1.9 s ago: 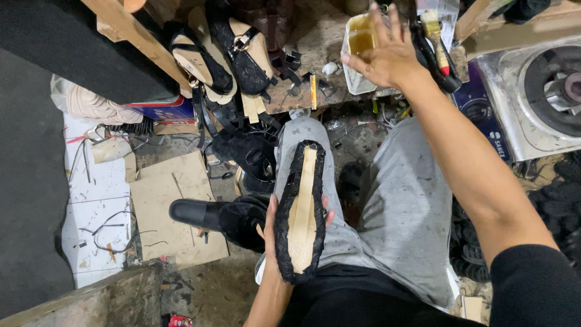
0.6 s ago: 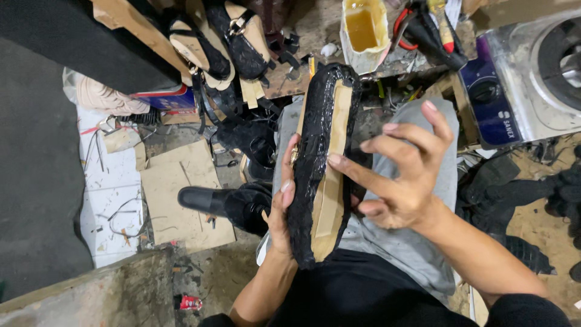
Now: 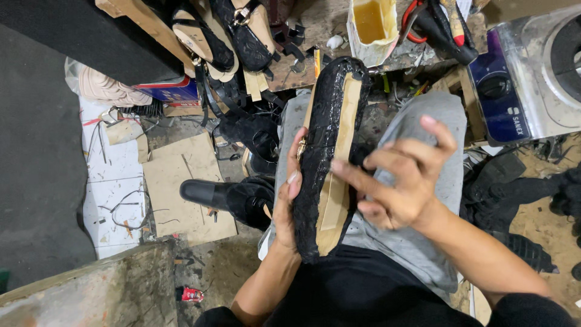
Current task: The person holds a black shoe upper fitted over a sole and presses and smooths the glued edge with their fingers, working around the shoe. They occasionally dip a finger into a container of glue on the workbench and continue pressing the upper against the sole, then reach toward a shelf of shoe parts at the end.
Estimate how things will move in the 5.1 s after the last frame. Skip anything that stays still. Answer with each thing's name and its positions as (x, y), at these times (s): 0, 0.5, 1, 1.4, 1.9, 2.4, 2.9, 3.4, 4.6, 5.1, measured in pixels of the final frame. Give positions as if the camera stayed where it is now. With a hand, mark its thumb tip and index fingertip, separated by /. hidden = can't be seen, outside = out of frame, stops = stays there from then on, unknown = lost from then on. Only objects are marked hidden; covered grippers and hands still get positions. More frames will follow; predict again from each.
black shoe with tan insole: (331, 160) (329, 156) (329, 156) (327, 156) (324, 157) (323, 158) (321, 159) (305, 165) (326, 153) (347, 173)
left hand: (294, 176)/(303, 129) (294, 175)/(303, 127) (294, 169)/(302, 129) (293, 165)/(301, 129) (292, 166)/(299, 130) (291, 165)/(298, 132) (289, 166)/(296, 132) (274, 169)/(277, 138) (297, 174)/(296, 126) (309, 196)/(317, 141)
right hand: (351, 211)/(334, 162) (344, 221)/(328, 176) (342, 232)/(319, 187) (336, 233)/(320, 190) (329, 238)/(316, 203) (331, 235)/(312, 211) (329, 210)/(315, 188) (370, 95)/(353, 91) (367, 226)/(330, 162) (359, 253)/(347, 189)

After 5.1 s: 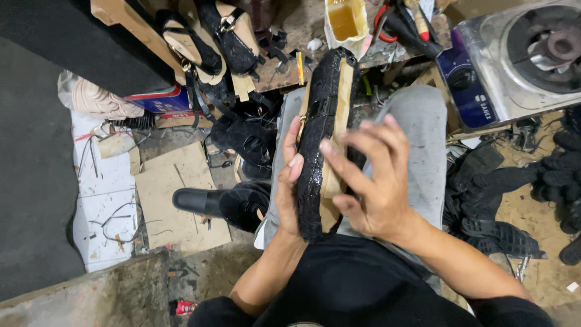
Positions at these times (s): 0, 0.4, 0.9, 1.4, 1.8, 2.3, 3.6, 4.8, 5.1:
black shoe with tan insole: (327, 144) (343, 158) (366, 152) (362, 153) (356, 153) (350, 151) (350, 146) (355, 152) (357, 154)
left hand: (292, 163)/(299, 119) (311, 172)/(318, 124) (334, 156)/(344, 119) (331, 151)/(343, 122) (327, 151)/(338, 126) (322, 148)/(331, 124) (322, 152)/(328, 122) (321, 167)/(333, 127) (316, 170)/(336, 128)
right hand: (338, 202)/(326, 152) (358, 234)/(341, 180) (375, 233)/(354, 185) (369, 224)/(351, 182) (355, 227)/(340, 194) (350, 225)/(332, 197) (359, 193)/(344, 170) (380, 162)/(367, 140) (383, 156)/(372, 134)

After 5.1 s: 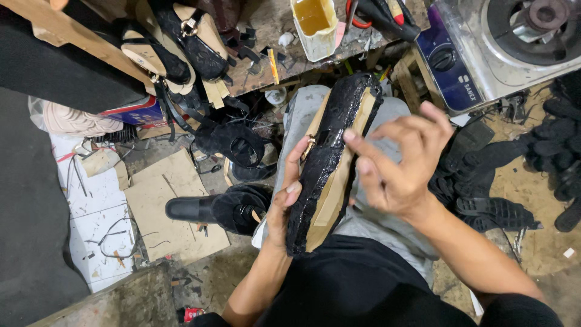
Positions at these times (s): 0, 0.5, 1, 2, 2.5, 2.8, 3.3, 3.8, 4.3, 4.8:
black shoe with tan insole: (332, 164) (337, 168) (260, 147) (300, 142) (331, 147) (329, 148) (328, 149) (330, 151) (329, 156) (329, 158)
left hand: (288, 189)/(309, 136) (291, 154)/(353, 152) (273, 169)/(231, 136) (319, 160)/(274, 142) (346, 169)/(310, 143) (348, 174)/(310, 140) (348, 176)/(312, 141) (349, 177)/(316, 140) (347, 179)/(315, 141) (345, 181)/(314, 143)
right hand: (358, 166)/(345, 143) (469, 102)/(422, 73) (361, 48)/(352, 27) (342, 161)/(310, 121) (362, 232)/(327, 173) (364, 216)/(330, 171) (361, 208)/(330, 164) (359, 191)/(332, 153) (360, 204)/(333, 172) (341, 216)/(328, 180)

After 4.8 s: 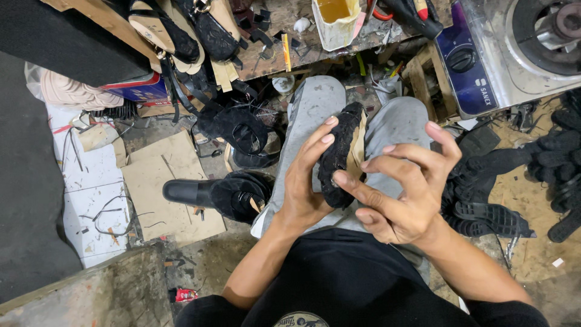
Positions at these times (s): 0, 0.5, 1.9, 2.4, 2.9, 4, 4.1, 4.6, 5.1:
black shoe with tan insole: (343, 154) (346, 157) (340, 158) (340, 160) (342, 165) (272, 140) (267, 144) (309, 151) (334, 165)
left hand: (356, 179)/(331, 138) (362, 185)/(335, 141) (357, 188)/(332, 146) (356, 188)/(330, 149) (354, 188)/(332, 141) (292, 171)/(238, 120) (291, 175)/(235, 124) (338, 182)/(288, 133) (358, 197)/(319, 135)
right hand: (355, 216)/(342, 178) (371, 229)/(351, 199) (376, 199)/(350, 178) (373, 166)/(352, 146) (365, 210)/(343, 186) (321, 14)/(340, 0) (327, 1)/(351, 0) (372, 208)/(313, 159) (373, 219)/(334, 160)

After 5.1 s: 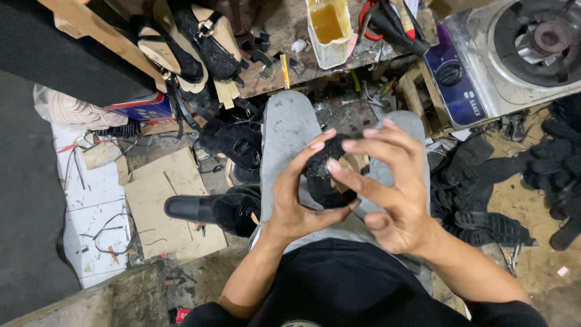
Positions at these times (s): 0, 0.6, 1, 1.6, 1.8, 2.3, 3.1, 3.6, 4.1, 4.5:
black shoe with tan insole: (334, 173) (341, 183) (338, 185) (336, 186) (336, 188) (335, 191) (332, 197) (334, 198) (302, 187) (294, 185)
left hand: (358, 202)/(320, 144) (358, 217)/(330, 139) (353, 220)/(327, 139) (350, 218)/(328, 144) (349, 220)/(329, 146) (345, 220)/(329, 146) (336, 220)/(330, 152) (329, 216)/(329, 156) (258, 172)/(292, 143) (245, 182)/(288, 149)
right hand: (373, 218)/(334, 167) (380, 212)/(346, 165) (369, 212)/(334, 169) (357, 204)/(335, 161) (361, 207)/(337, 163) (357, 202)/(332, 161) (341, 199)/(324, 160) (346, 204)/(327, 162) (358, 46)/(358, 24) (313, 35)/(331, 25)

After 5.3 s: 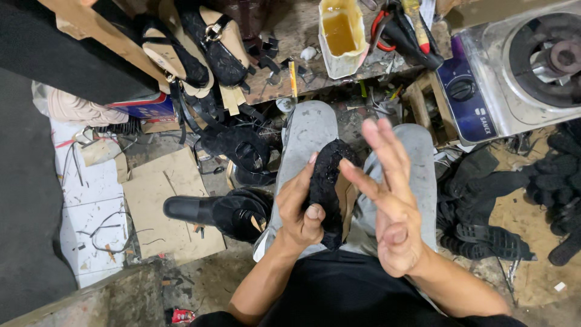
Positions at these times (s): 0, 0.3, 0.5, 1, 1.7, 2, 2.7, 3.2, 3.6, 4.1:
black shoe with tan insole: (332, 193) (337, 196) (337, 197) (342, 204) (344, 211) (343, 213) (340, 219) stops
left hand: (318, 208)/(314, 158) (322, 208)/(316, 159) (319, 206)/(315, 158) (321, 213)/(319, 159) (322, 199)/(325, 156) (320, 197)/(326, 157) (314, 191)/(326, 156) (314, 196)/(328, 157) (319, 191)/(330, 157) (321, 192)/(333, 158)
right hand: (402, 225)/(339, 162) (377, 232)/(351, 167) (372, 218)/(351, 164) (378, 221)/(349, 170) (356, 218)/(346, 168) (356, 216)/(350, 166) (349, 224)/(344, 177) (356, 229)/(343, 191) (361, 219)/(348, 185) (364, 211)/(350, 176)

